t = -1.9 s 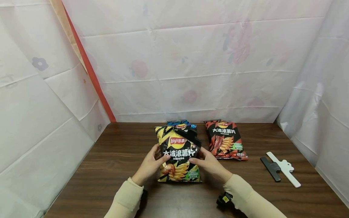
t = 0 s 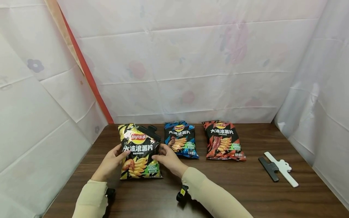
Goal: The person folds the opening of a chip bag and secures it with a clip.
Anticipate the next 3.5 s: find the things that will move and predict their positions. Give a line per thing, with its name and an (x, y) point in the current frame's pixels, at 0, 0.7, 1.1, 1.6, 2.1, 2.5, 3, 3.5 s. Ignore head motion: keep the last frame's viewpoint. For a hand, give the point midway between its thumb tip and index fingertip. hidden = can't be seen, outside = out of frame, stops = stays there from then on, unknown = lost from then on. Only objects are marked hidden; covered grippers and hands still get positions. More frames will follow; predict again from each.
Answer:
yellow and black chip bag: (140, 151) (137, 147) (137, 144) (138, 142) stops
black bag clip: (149, 132) (146, 127) (145, 125) (147, 124) (147, 123) (150, 124) (151, 126) (152, 128)
left hand: (124, 147) (121, 140) (121, 137) (122, 135) (122, 133) stops
right hand: (150, 150) (147, 145) (146, 145) (145, 145) (145, 142) (145, 142) (146, 142) (148, 140)

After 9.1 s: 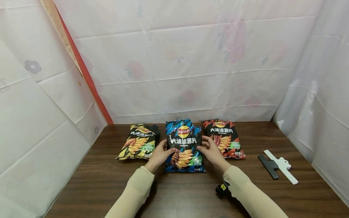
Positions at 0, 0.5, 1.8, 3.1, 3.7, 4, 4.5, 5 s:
blue and black chip bag: (184, 146) (186, 149) (187, 155) (189, 157) stops
left hand: (167, 144) (169, 146) (170, 152) (169, 155) (169, 155) (168, 150) (168, 138) (170, 128)
right hand: (195, 141) (197, 143) (202, 144) stops

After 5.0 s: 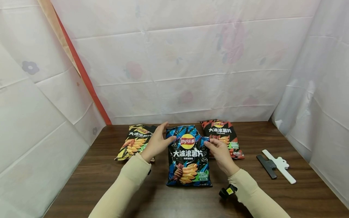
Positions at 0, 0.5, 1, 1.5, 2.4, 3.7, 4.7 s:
left hand: (168, 129) (174, 123) (184, 125) (184, 129) stops

